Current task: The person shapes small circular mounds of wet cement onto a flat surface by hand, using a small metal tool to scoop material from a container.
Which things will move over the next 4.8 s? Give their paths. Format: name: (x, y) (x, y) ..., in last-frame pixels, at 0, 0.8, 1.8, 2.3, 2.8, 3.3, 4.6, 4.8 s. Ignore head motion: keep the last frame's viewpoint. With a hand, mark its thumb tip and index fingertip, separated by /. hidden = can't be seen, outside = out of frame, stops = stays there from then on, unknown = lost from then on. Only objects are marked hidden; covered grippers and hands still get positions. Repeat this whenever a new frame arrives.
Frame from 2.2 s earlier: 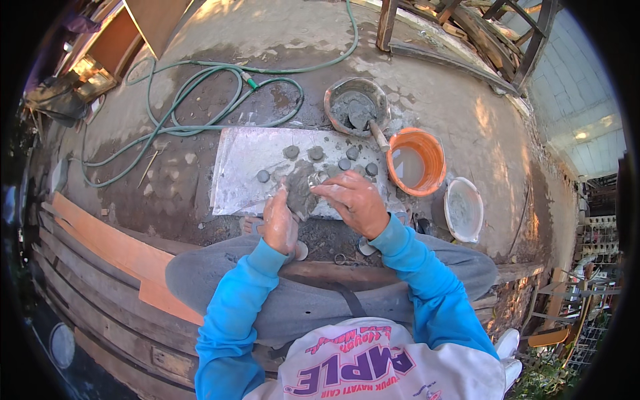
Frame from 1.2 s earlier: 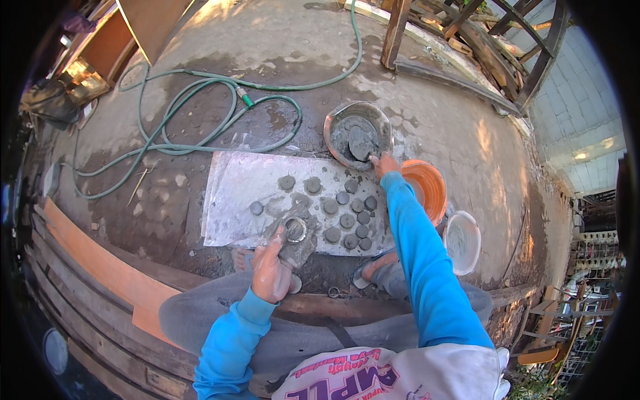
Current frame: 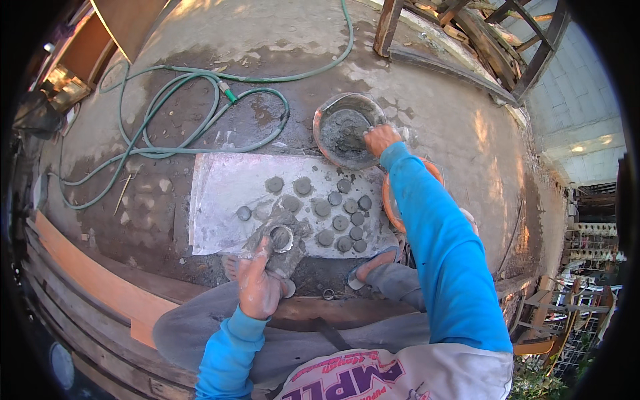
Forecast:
flat cement-covered plate: (277, 243) (276, 237) (285, 253) (289, 260) (289, 256) (285, 255) stops
small metal ring mold: (281, 238) (280, 232) (284, 247) (286, 252) (287, 247) stops
wooden-handled metal trowel: (360, 138) (364, 141) (326, 237) (326, 240) (326, 235) (341, 218) (326, 264) (324, 267)
left hand: (262, 249)/(269, 231) (264, 243)/(270, 225) (267, 249)/(279, 232) (271, 253)/(284, 237) (272, 253)/(280, 235) (267, 255)/(278, 236) (265, 259)/(274, 237) (269, 260)/(276, 238)
right hand: (375, 141)/(377, 142) (380, 149)/(382, 143) (349, 283)/(355, 270) (348, 282)/(353, 273) (347, 281)/(351, 271) (353, 275)/(361, 264) (363, 295)/(369, 288) (362, 298)/(368, 290)

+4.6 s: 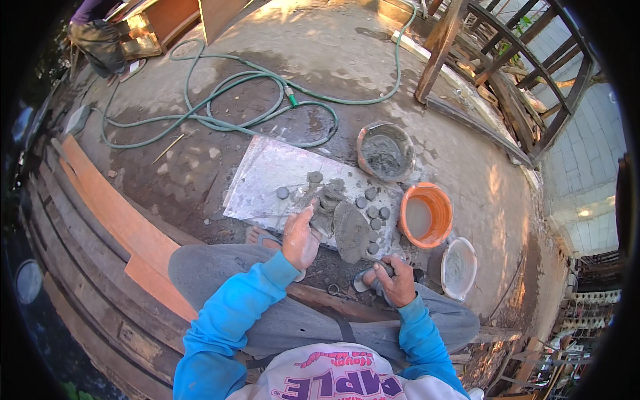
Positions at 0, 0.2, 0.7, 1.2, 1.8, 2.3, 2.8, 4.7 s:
flat cement-covered plate: (324, 210) (324, 208) (321, 208) (324, 203) (326, 205) (326, 207) (333, 217) (349, 240)
small metal ring mold: (328, 203) (328, 201) hidden hidden (332, 205) (331, 206) (338, 214) (362, 224)
wooden-handled metal trowel: (352, 234) (350, 235) (353, 237) (354, 232) (360, 230) (361, 229) (382, 210) (374, 203)
left hand: (310, 207)/(321, 195) (312, 210)/(320, 199) (313, 210)/(321, 200) (320, 210)/(329, 211) (312, 207)/(324, 194) (310, 206)/(323, 194) (312, 209)/(330, 198) (330, 227)/(350, 222)
right hand: (378, 266)/(383, 263) (377, 267)/(382, 264) (381, 269)/(387, 266) (385, 262)/(390, 258) (388, 265)/(392, 263) (393, 263)/(401, 257) (404, 248)/(411, 245) (367, 232)/(377, 219)

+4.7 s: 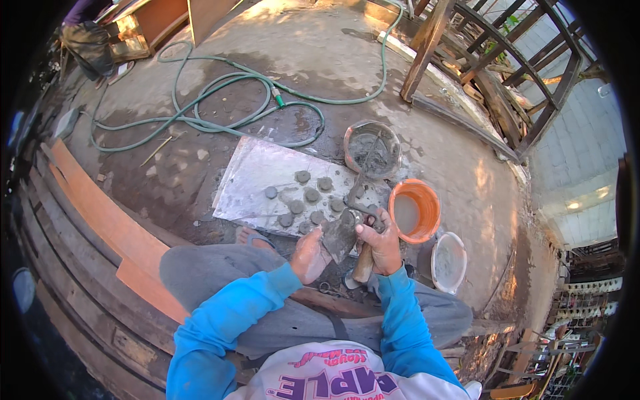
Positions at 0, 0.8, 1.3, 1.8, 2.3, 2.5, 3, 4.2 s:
flat cement-covered plate: (340, 236) (330, 231) (326, 229) (322, 232) (322, 215) (303, 195) (313, 211) (273, 177)
small metal ring mold: (352, 220) (331, 227) (329, 221) (327, 216) (325, 210) (306, 189) (320, 204) hidden
wooden-handled metal trowel: (364, 198) (361, 183) (352, 226) (346, 227) (374, 168) (386, 155) (374, 160) (374, 160)
left hand: (321, 223)/(340, 218) (313, 221)/(331, 212) (312, 219)/(326, 209) (311, 219)/(325, 210) (299, 211)/(313, 201) (281, 192)/(295, 181) (295, 205)/(310, 196) (248, 178)/(260, 166)
right hand: (357, 227)/(366, 214) (369, 230)/(380, 228) (382, 256)/(392, 252) (378, 255)/(387, 250) (387, 192)/(389, 190) (390, 164)/(393, 157) (321, 213)/(317, 182) (330, 202)/(330, 189)

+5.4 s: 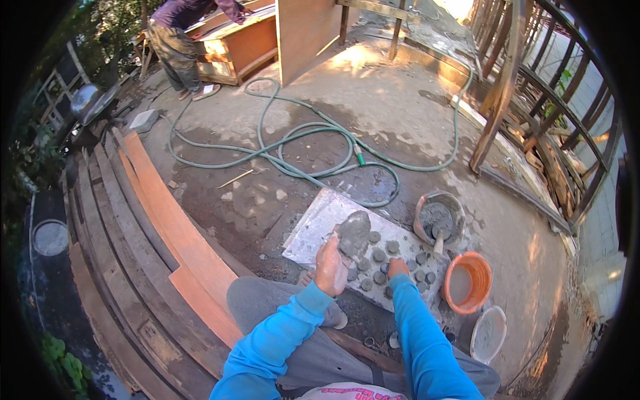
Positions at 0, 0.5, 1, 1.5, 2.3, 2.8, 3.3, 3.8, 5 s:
flat cement-covered plate: (353, 235) (358, 234) (363, 236) (362, 236) (361, 236) (352, 230) (335, 214) (322, 209) (322, 209)
small metal ring mold: hidden hidden hidden hidden hidden (397, 258) (367, 238) (359, 243) hidden
left hand: (339, 234)/(355, 223) (338, 234)/(352, 224) (345, 234)/(358, 224) (344, 234)/(357, 225) (340, 233)/(351, 224) (329, 228)/(342, 218) (308, 213)/(322, 199) (296, 215)/(307, 197) (295, 217)/(307, 202)
right hand: (395, 264)/(394, 262) (388, 271)/(390, 261) (387, 272)/(389, 258) (383, 272)/(390, 259) (388, 269)/(397, 256) (389, 266)/(395, 256) (366, 249)/(370, 234) (359, 243)/(362, 243) (362, 241)/(364, 230)

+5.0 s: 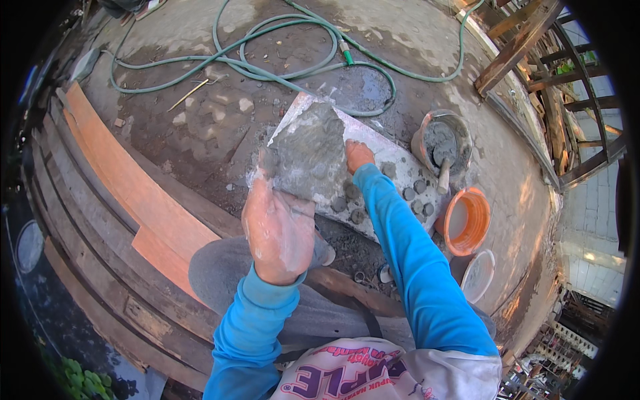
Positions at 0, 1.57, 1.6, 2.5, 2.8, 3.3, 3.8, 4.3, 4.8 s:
flat cement-covered plate: (307, 153) (321, 157) (325, 160) (357, 181) (361, 184) (390, 240) (387, 230) (386, 215) (378, 203)
small metal ring mold: (361, 279) (361, 279) (361, 279) (359, 266) (359, 262) (405, 241) (395, 232) (392, 214) (381, 202)
left hand: (261, 174)/(279, 139) (270, 165)/(295, 134) (273, 167)/(300, 136) (326, 172)/(353, 158) (333, 180)/(354, 163) (383, 233)/(390, 219) (385, 233)/(390, 224) (379, 216)/(383, 209) (372, 207)/(372, 191)
right hand: (348, 160)/(350, 145) (391, 233)/(388, 225) (387, 243)/(385, 235) (354, 267)/(355, 264) (361, 262)/(360, 257) (412, 239)/(414, 233) (440, 207)/(437, 201) (435, 164)/(441, 171) (458, 163)/(462, 167)

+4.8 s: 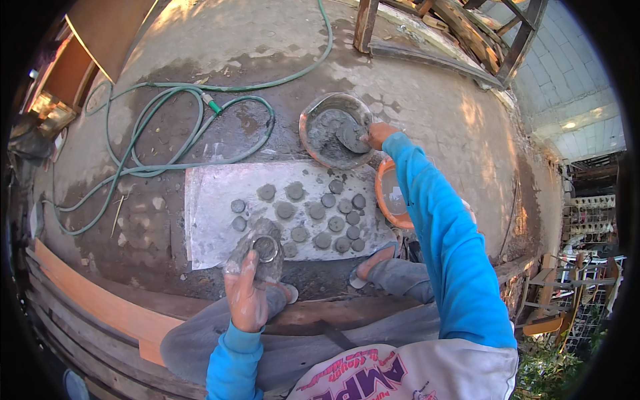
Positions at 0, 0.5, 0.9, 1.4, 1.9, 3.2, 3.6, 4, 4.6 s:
flat cement-covered plate: (259, 252) (258, 248) (266, 242) (267, 240) (289, 251) (189, 257) (182, 252) (179, 245) (198, 243)
small metal ring mold: (264, 248) (263, 246) (273, 241) (271, 234) (291, 248) (184, 262) (177, 251) (182, 239) (196, 239)
wooden-handled metal trowel: (353, 137) (338, 134) (346, 144) (359, 148) (321, 255) (327, 263) (335, 161) (289, 172) (289, 172)
left hand: (252, 260)/(251, 243) (252, 256)/(251, 239) (260, 251)/(257, 234) (260, 244)/(265, 231) (275, 256)/(282, 238) (176, 274)/(180, 246) (168, 269)/(171, 242) (171, 260)/(173, 238) (192, 251)/(201, 234)
right hand: (363, 140)/(372, 139) (355, 138)/(358, 139) (364, 149)/(364, 147) (383, 163)/(385, 155) (339, 278)/(350, 263) (362, 258)/(368, 254) (359, 162)/(363, 154) (261, 201)/(258, 199) (234, 230)/(226, 215)

